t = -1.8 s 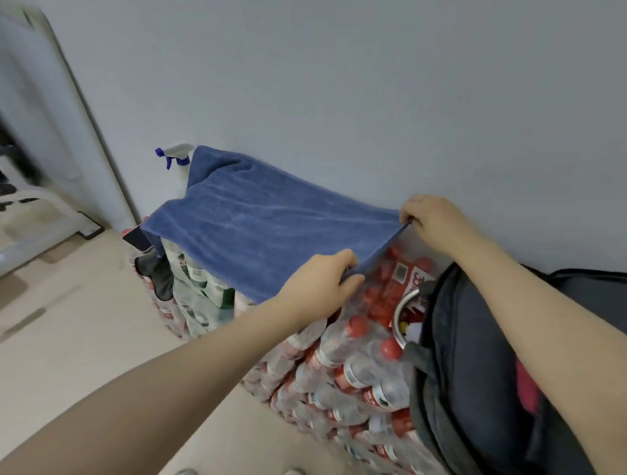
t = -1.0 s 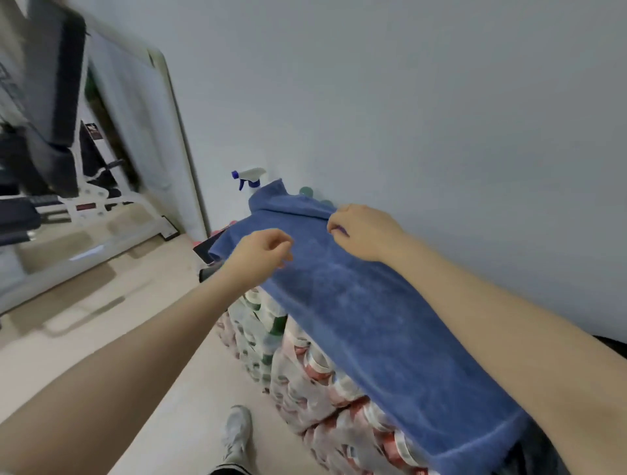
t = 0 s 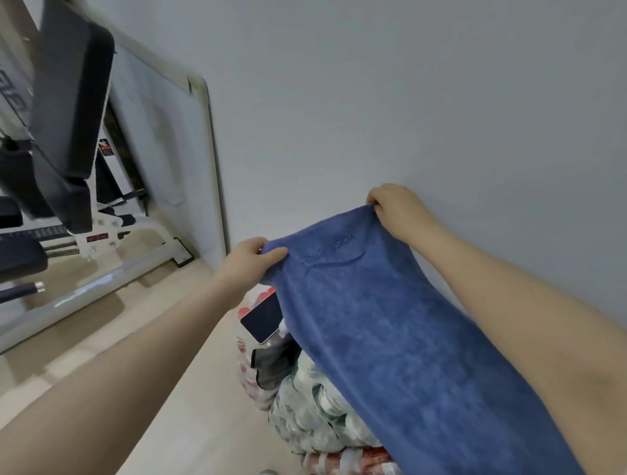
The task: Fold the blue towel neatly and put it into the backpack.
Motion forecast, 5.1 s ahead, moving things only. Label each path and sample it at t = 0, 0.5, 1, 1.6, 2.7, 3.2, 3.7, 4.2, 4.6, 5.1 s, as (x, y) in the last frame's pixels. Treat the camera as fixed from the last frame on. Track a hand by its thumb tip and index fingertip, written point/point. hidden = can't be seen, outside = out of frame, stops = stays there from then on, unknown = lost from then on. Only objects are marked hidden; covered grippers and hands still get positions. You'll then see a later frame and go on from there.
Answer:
blue towel: (407, 348) (432, 377) (478, 439) (475, 432) (464, 444) (478, 466) outside outside (426, 405) (428, 404)
left hand: (286, 250)/(278, 259) (318, 273)/(317, 279) outside outside (459, 329)/(452, 322) (434, 342)/(422, 337) (465, 405)/(457, 422) (399, 340)/(394, 331) (403, 266)/(404, 266) (435, 283)/(437, 277)
right hand: (384, 199)/(370, 202) (422, 213)/(415, 212) (609, 352)/(601, 348) (624, 460)/(610, 444) (591, 443)/(621, 451) outside outside outside (588, 409)/(589, 403) (559, 368)/(572, 362)

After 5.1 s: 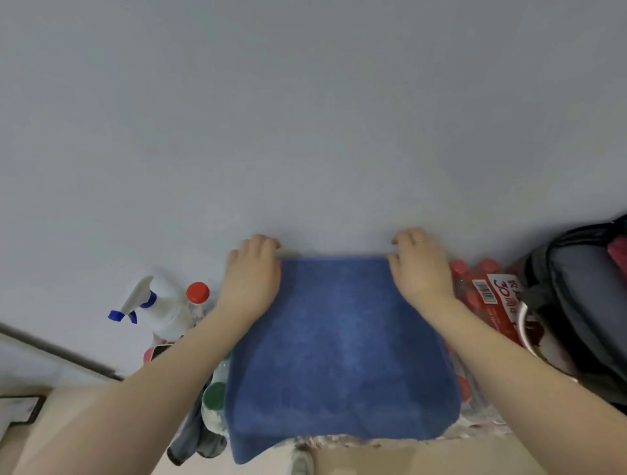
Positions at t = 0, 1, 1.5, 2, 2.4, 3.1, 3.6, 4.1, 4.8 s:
blue towel: (340, 351) (346, 388) (343, 373) (352, 410) (372, 472) (343, 334) (338, 327) stops
left hand: (272, 262)/(272, 252) (236, 453)/(226, 424) (244, 450)/(244, 465) (232, 471)/outside outside (253, 293)/(250, 305) (249, 270)/(250, 280) (293, 286)/(290, 263) (341, 361)/(320, 277)
right hand: (391, 254)/(396, 240) (455, 419)/(461, 442) (422, 421)/(419, 417) (455, 453)/(464, 458) outside (417, 310)/(420, 315) (421, 279)/(420, 289) (371, 273)/(379, 244) (423, 317)/(437, 306)

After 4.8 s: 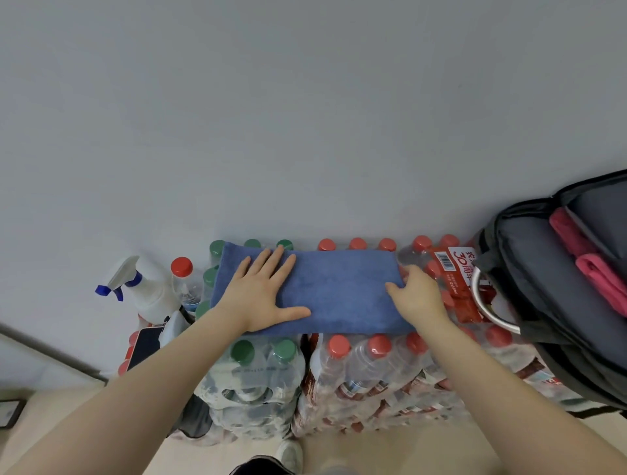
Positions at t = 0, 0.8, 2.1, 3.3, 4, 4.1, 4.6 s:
blue towel: (315, 291) (338, 291) (324, 288) (365, 281) (480, 279) (522, 282) outside
dark gray backpack: (568, 279) (568, 279) (568, 279) (568, 279) (568, 279) (568, 279) outside
left hand: (309, 311)/(295, 248) (368, 313)/(364, 260) (306, 267)/(318, 233) (350, 338)/(384, 262) (500, 244)/(504, 239) (538, 257)/(537, 232) (593, 279)/outside
right hand: (389, 282)/(402, 273) (420, 277)/(406, 254) (345, 275)/(356, 258) (386, 304)/(397, 280) (490, 257)/(501, 223) (534, 256)/(546, 229) outside

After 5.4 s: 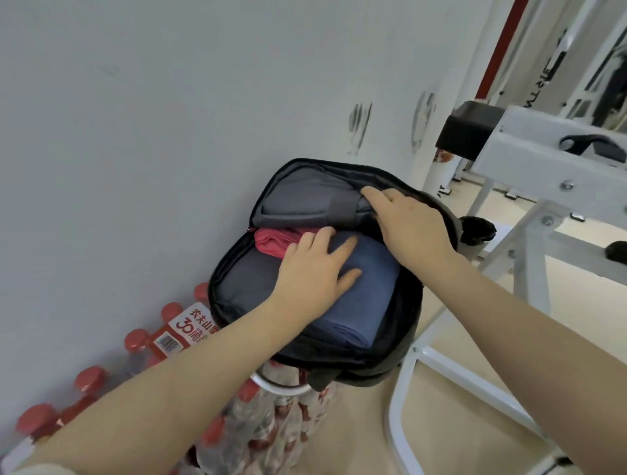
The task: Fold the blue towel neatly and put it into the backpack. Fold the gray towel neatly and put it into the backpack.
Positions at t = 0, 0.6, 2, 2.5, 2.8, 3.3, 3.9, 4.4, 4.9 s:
blue towel: (355, 289) (375, 283) (332, 306) (332, 306) (332, 306) hidden hidden hidden hidden
dark gray backpack: (333, 264) (332, 267) (340, 263) (326, 256) (312, 276) stops
left hand: (353, 264)/(345, 236) (369, 302)/(362, 276) (227, 345)/(234, 294) (147, 367)/(141, 313) outside unknown
right hand: (381, 210)/(365, 176) (372, 249)/(364, 220) (300, 351)/(292, 341) (218, 312)/(223, 300) outside unknown

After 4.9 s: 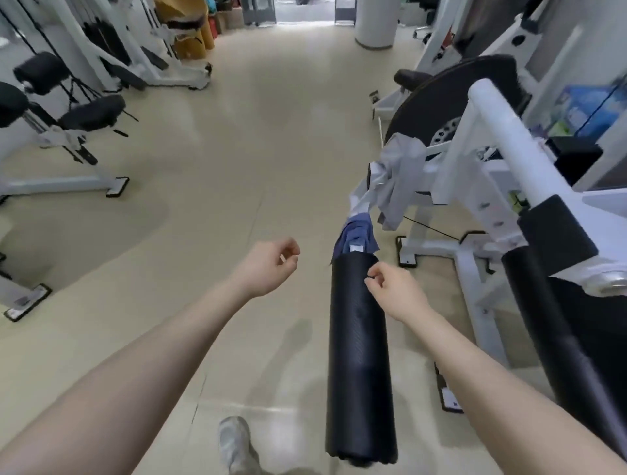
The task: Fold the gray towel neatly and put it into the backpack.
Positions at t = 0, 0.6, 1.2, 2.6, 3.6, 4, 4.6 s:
gray towel: (400, 176) (400, 176) (394, 170) outside hidden hidden hidden
left hand: (293, 255)/(297, 254) (305, 135)/(314, 135) (357, 99)/(363, 103) outside unknown
right hand: (367, 276)/(368, 273) (360, 163)/(366, 163) (405, 132)/(410, 133) outside unknown

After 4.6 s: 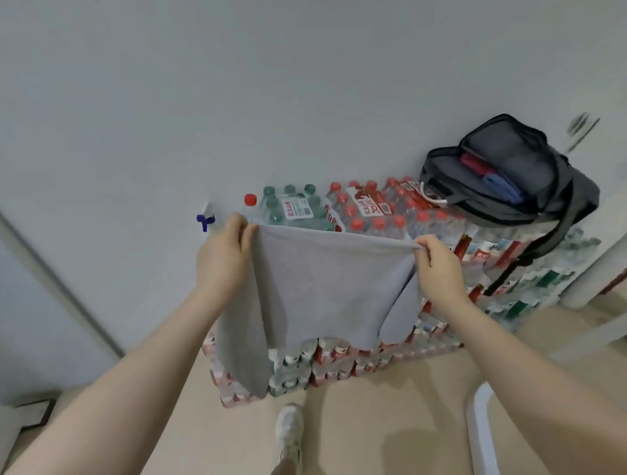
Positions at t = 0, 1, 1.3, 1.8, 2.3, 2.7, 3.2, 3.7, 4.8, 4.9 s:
gray towel: (323, 289) (340, 228) (352, 203) (359, 205) (374, 203) (383, 211) (335, 231) (327, 215) (357, 209) (358, 210)
left hand: (248, 221)/(244, 231) (361, 175)/(355, 183) (417, 192)/(398, 197) (405, 203)/(400, 200) (456, 185)/(447, 192) (329, 198)/(326, 197) (275, 219)/(271, 238) (257, 209)/(257, 217) (390, 189)/(392, 186) (402, 199)/(402, 202)
right hand: (419, 243)/(410, 249) (386, 197)/(389, 198) (384, 169)/(391, 169) (396, 161)/(393, 160) (418, 150)/(414, 151) (338, 172)/(333, 178) (262, 200)/(251, 210) (272, 160)/(267, 166) (369, 158)/(363, 155) (380, 171)/(379, 170)

